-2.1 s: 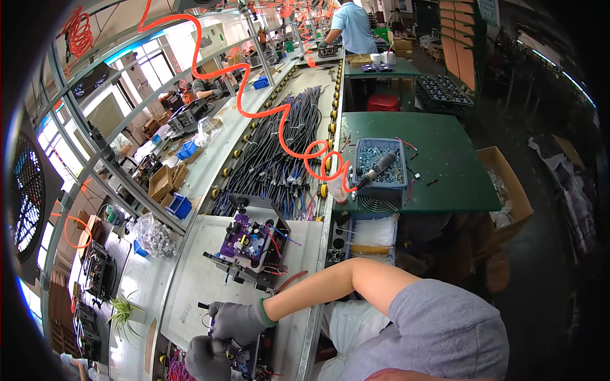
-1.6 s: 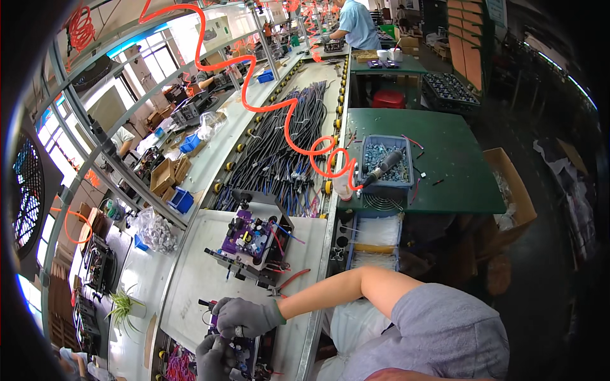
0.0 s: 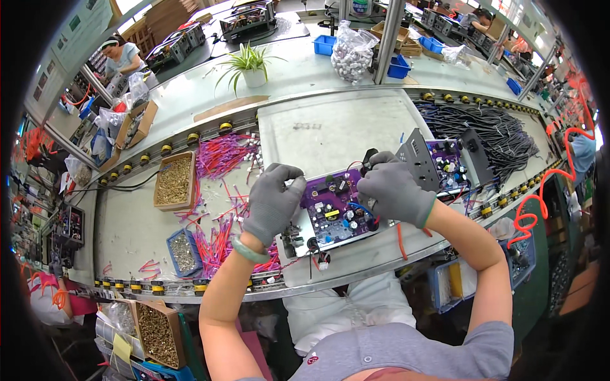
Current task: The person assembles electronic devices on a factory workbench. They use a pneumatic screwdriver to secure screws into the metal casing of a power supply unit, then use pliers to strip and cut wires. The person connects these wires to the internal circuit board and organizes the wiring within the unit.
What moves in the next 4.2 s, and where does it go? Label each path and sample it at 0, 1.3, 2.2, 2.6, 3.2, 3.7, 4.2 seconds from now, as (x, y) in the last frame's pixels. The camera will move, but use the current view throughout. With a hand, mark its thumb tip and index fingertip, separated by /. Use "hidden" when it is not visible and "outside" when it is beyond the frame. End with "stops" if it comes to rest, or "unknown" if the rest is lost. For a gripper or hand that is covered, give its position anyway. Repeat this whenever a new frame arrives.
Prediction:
left hand: (299, 181)/(298, 177) (304, 179)/(303, 176) (298, 251)/(295, 258) (294, 263)/(294, 264) (286, 175)/(280, 184) (293, 180)/(288, 191) (293, 180)/(290, 191)
right hand: (369, 197)/(370, 198) (370, 199)/(373, 199) (298, 245)/(295, 238) (296, 243)/(301, 236) (301, 234)/(301, 234) (314, 235)/(314, 232) (322, 238)/(318, 235)

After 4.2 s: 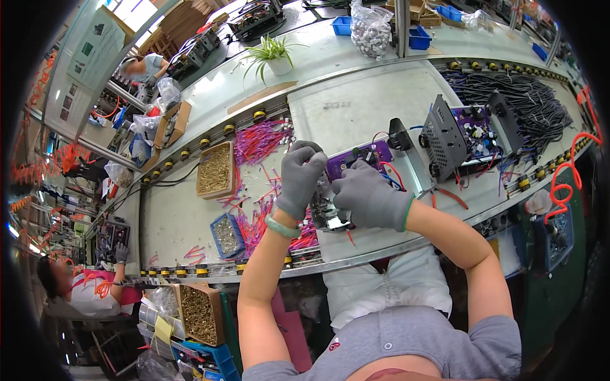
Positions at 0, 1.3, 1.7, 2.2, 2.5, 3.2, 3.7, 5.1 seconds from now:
open power supply chassis with purple circuit board and low end panels: (370, 179) (372, 185) (372, 185) (359, 180) (358, 181) (357, 180) (360, 179) (363, 187)
left hand: (322, 156)/(320, 167) (315, 177)/(313, 157) (315, 168)/(314, 164) (312, 193)/(322, 178) (309, 198)/(318, 181) (310, 196)/(316, 179) (314, 198)/(316, 184) (317, 178)/(311, 178)
right hand: (354, 210)/(350, 208) (324, 173)/(318, 166) (328, 171)/(325, 164) (337, 173)/(335, 172) (331, 176)/(332, 175) (334, 183)/(332, 181) (337, 182)/(334, 178) (327, 184)/(320, 178)

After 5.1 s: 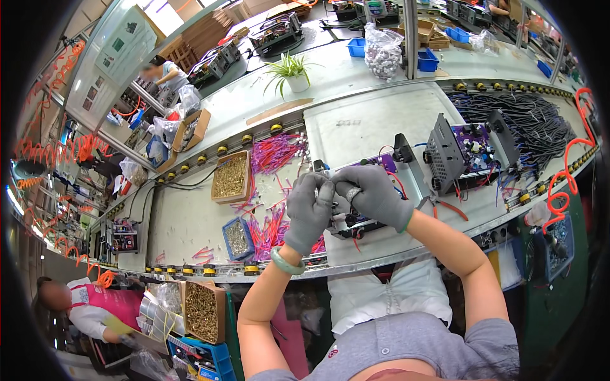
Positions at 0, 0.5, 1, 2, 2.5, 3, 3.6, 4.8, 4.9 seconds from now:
open power supply chassis with purple circuit board and low end panels: (370, 193) (369, 195) (370, 195) (373, 196) (367, 190) (364, 191) (374, 191) (378, 181) (379, 182)
short red and purple wire with white connector: hidden hidden hidden hidden hidden (279, 151) (353, 159) (355, 166) (357, 165)
left hand: (330, 183)/(324, 183) (330, 202)/(322, 179) (329, 199)/(324, 174) (328, 190)/(325, 169) (295, 206)/(293, 204) (301, 160)/(304, 166) (356, 180)/(346, 182) (349, 189)/(344, 185) (350, 192)/(338, 182)
right hand: (338, 189)/(332, 184) (340, 180)/(338, 178) (337, 189)/(343, 192) (343, 188)/(347, 193) (394, 166)/(391, 164) (392, 167)/(389, 163) stops

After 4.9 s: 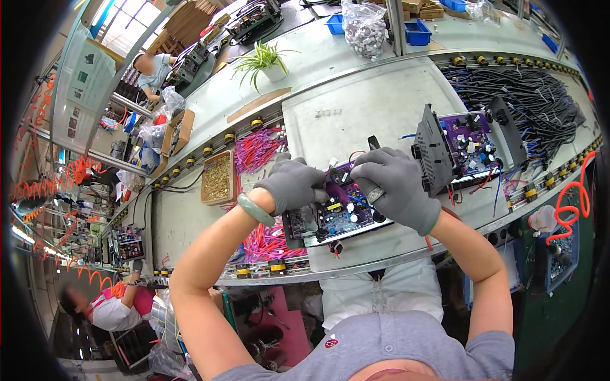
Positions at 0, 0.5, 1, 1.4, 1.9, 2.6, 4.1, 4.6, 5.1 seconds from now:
open power supply chassis with purple circuit board and low end panels: (340, 204) (338, 212) (336, 202) (337, 201) (336, 201) (329, 209) (343, 201) stops
short red and purple wire with white connector: (331, 169) (301, 172) hidden hidden hidden hidden hidden hidden hidden
left hand: (323, 200)/(313, 188) (302, 171)/(308, 157) (298, 196)/(293, 185) (299, 200)/(297, 188) (301, 199)/(296, 190) (262, 197)/(274, 191) (274, 224)/(269, 217) (291, 227)/(283, 219) (262, 227)/(258, 226)
right hand: (362, 180)/(359, 174) (354, 180)/(351, 175) (313, 182)/(310, 176) (315, 186)/(313, 180) (320, 187)/(316, 181) (340, 190)/(322, 177) (379, 174)/(372, 169) (378, 175)/(373, 169) (374, 179)/(367, 172)

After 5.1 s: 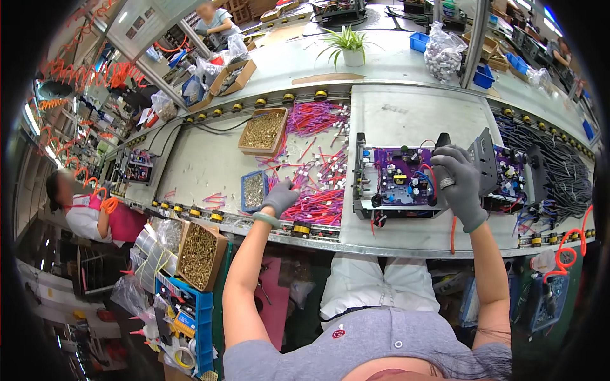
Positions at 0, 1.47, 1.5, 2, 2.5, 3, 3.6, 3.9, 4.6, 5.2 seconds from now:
short red and purple wire with white connector: hidden (445, 150) (449, 145) (429, 159) (417, 153) (417, 156) (427, 147) (430, 149) stops
short red and purple wire with white connector: hidden (418, 149) (416, 145) (404, 150) (402, 156) (408, 156) (413, 154) (399, 141) (413, 170) hidden
left hand: (297, 188)/(292, 187) (422, 158)/(419, 168) (420, 155)/(417, 165) (409, 162)/(408, 160) (410, 167)/(410, 163) (412, 170)/(412, 165) (412, 166)/(409, 163) (408, 162)/(406, 159) (410, 172)/(413, 165) (444, 163)/(440, 161)
right hand: (439, 167)/(435, 160) (429, 157)/(428, 154) (430, 155)/(430, 152) (425, 175)/(425, 171) (430, 174)/(425, 167) (431, 183)/(424, 178) (425, 157)/(425, 158) (424, 157)/(424, 156) (424, 161)/(428, 160) (447, 152)/(450, 147)

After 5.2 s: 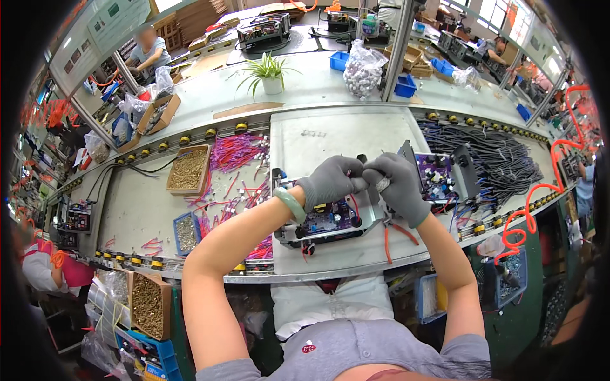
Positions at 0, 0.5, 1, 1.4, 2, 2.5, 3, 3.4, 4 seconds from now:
left hand: (365, 185)/(362, 182) (353, 181)/(346, 177) (350, 183)/(346, 180) (349, 185)/(348, 182) (341, 181)/(338, 179) (338, 177)/(336, 164) (336, 182)/(332, 181) (340, 180)/(338, 179) (389, 186)/(389, 155)
right hand: (367, 174)/(369, 169) (368, 183)/(367, 166) (371, 183)/(370, 168) (370, 183)/(367, 170) (365, 182)/(364, 167) (363, 182)/(364, 164) (365, 190)/(365, 163) (361, 190)/(363, 165) (459, 154)/(462, 146)

